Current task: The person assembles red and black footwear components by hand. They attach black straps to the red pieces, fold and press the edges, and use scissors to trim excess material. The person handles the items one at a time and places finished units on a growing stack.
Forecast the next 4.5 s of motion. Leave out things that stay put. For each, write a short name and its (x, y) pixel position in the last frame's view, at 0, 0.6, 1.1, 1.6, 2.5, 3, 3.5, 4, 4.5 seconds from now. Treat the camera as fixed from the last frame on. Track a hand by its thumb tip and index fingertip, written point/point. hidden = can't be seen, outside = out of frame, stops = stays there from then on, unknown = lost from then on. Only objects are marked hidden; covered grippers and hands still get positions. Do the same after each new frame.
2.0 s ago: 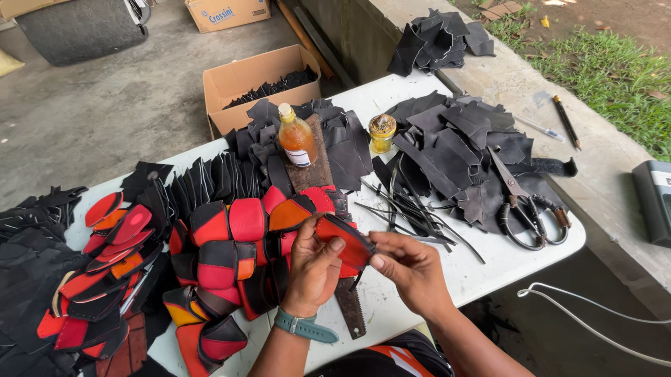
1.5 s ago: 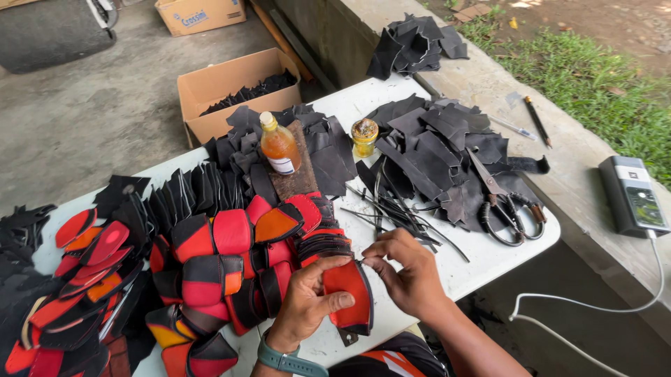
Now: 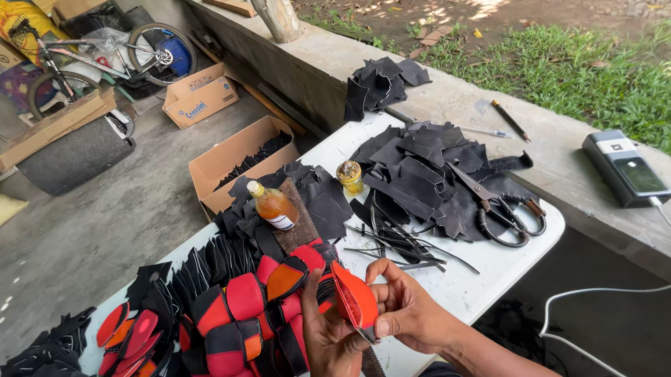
left hand: (363, 338)/(316, 274) (335, 320)/(340, 282) (348, 314)/(346, 276) (350, 320)/(347, 282) (350, 317)/(344, 281) (352, 317)/(340, 285) stops
right hand: (379, 325)/(369, 281) (371, 311)/(369, 298) (365, 308)/(365, 286) (363, 320)/(364, 296) (364, 312)/(364, 292) (364, 319)/(366, 285) (364, 312)/(360, 281) (362, 314)/(359, 280) (364, 320)/(359, 277)

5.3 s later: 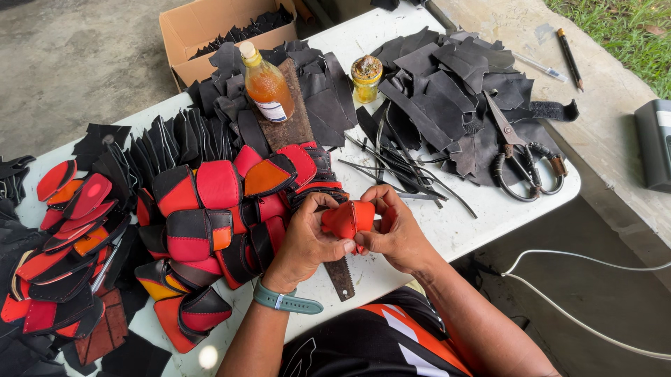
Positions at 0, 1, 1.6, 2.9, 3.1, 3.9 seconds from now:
red and black stitched leather piece: (349, 222) (348, 218) (349, 223) (357, 269) (360, 270) (342, 232)
left hand: (349, 244)/(339, 205) (341, 219)/(339, 195) (340, 214)/(339, 194) (354, 266)/(354, 269) (351, 272)/(355, 272) (338, 231)/(341, 236)
right hand: (356, 239)/(364, 201) (354, 230)/(351, 204) (353, 225)/(351, 215) (364, 263)/(356, 234) (363, 268)/(356, 238) (347, 260)/(362, 219)

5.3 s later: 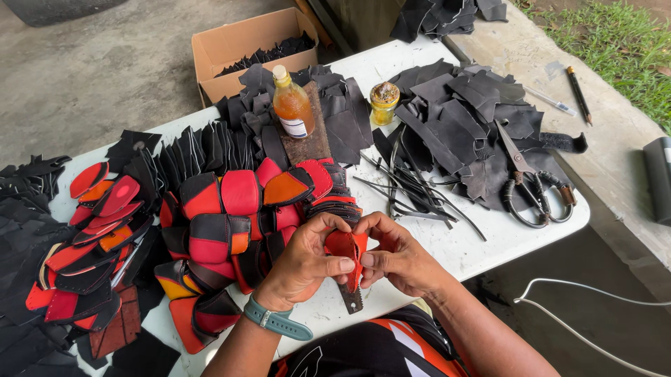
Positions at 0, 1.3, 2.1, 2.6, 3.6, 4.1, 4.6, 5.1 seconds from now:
red and black stitched leather piece: (347, 254) (343, 261) (340, 263) (344, 265) (346, 270) (343, 268) (344, 275) (347, 257)
left hand: (348, 262)/(346, 230) (345, 277)/(341, 243) (345, 286)/(339, 252) (346, 284)/(344, 255) (348, 279)/(345, 259) (346, 288)/(343, 262) (344, 284)/(348, 257) (341, 268)/(345, 238)
right hand: (364, 258)/(357, 233) (357, 273)/(350, 245) (358, 289)/(348, 248) (358, 275)/(349, 246) (361, 279)/(352, 251) (357, 288)/(350, 253) (360, 286)/(350, 253) (353, 263)/(351, 235)

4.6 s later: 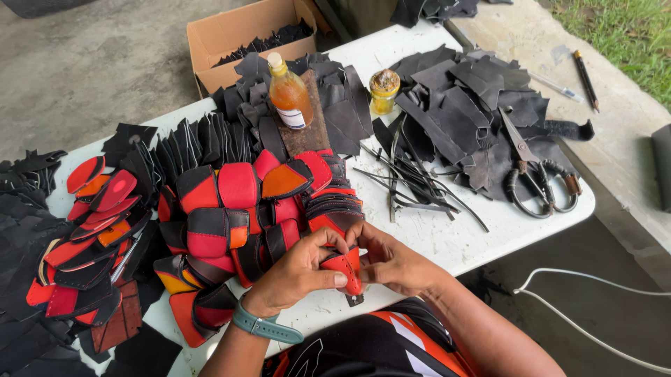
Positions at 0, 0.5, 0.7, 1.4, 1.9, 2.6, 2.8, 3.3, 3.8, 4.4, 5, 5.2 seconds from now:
red and black stitched leather piece: (344, 269) (347, 251) (344, 253) (370, 219) (354, 231) (353, 249) (355, 244) (361, 236) (356, 241) (355, 240) (349, 255) (356, 287)
left hand: (344, 278)/(348, 251) (341, 263)/(345, 232) (336, 249)/(339, 227) (342, 233)/(345, 201) (356, 248)/(350, 206) (349, 233)/(348, 218) (347, 229)/(350, 208) (353, 228)/(350, 208) (350, 223)/(351, 218) (352, 222)/(346, 222) (347, 264)/(353, 224) (347, 305)/(361, 255)
right hand: (360, 280)/(350, 247) (353, 257)/(351, 228) (369, 262)/(357, 233) (389, 229)/(373, 204) (363, 248)/(357, 206) (360, 239)/(355, 223) (366, 242)/(357, 219) (368, 235)/(364, 216) (366, 227)/(358, 226) (362, 231)/(363, 229) (370, 274)/(350, 234) (374, 286)/(365, 265)

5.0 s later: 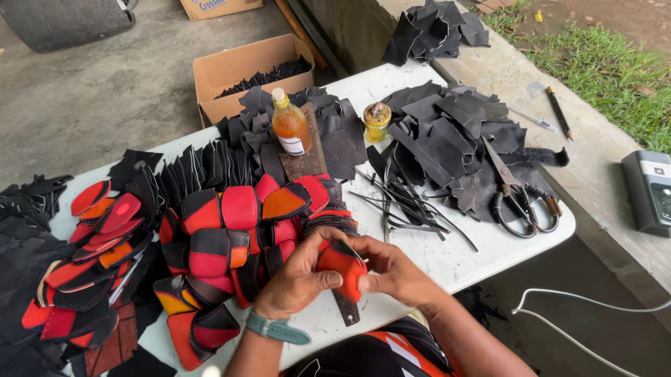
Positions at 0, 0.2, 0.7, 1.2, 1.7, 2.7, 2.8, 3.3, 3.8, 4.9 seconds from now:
red and black stitched leather piece: (343, 268) (350, 300) (358, 293) (364, 278) (363, 278) (355, 275) (355, 273) (355, 271) (347, 258) (345, 268)
left hand: (341, 275)/(347, 238) (342, 317)/(355, 268) (358, 304)/(350, 297) (359, 282)/(341, 282) (359, 281)/(350, 280) (358, 300)/(356, 251) (359, 299)/(354, 250) (346, 287)/(351, 245) (343, 264)/(338, 241) (346, 285)/(338, 255)
right hand: (363, 285)/(345, 249) (368, 298)/(359, 279) (368, 299)/(360, 295) (370, 283)/(379, 280) (374, 279)/(378, 282) (371, 292)/(361, 248) (369, 292)/(359, 248) (365, 282)/(360, 245) (365, 265)/(363, 243) (356, 280)/(359, 257)

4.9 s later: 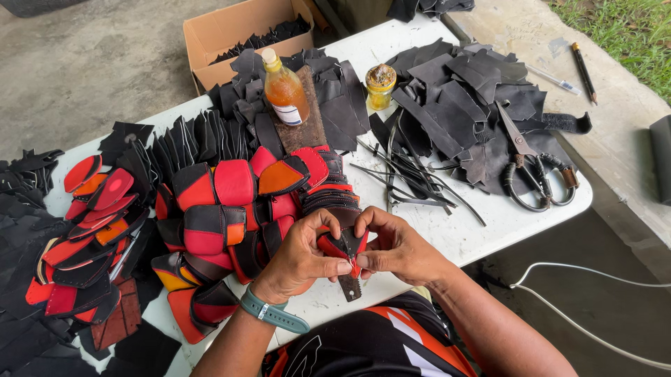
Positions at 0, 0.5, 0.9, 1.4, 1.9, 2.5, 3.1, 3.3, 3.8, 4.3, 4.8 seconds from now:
red and black stitched leather piece: (345, 248) (343, 250) (343, 251) (343, 254) (346, 258) (344, 254) (344, 246) (353, 246) (350, 254) (349, 265) (314, 257)
left hand: (346, 266)/(337, 235) (346, 270)/(334, 240) (350, 271)/(338, 245) (346, 274)/(341, 248) (351, 258)/(348, 246) (346, 270)/(353, 237) (325, 224)/(338, 209) (332, 234)/(349, 214) (363, 272)/(348, 250) (363, 266)/(351, 253) (323, 253)/(318, 241)
right hand: (356, 261)/(359, 237) (358, 267)/(357, 239) (360, 274)/(355, 240) (356, 275)/(355, 243) (360, 266)/(353, 239) (356, 265)/(354, 243) (359, 262)/(349, 221) (363, 257)/(353, 222) (357, 258)/(355, 236) (356, 262)/(360, 258) (432, 172)/(433, 168)

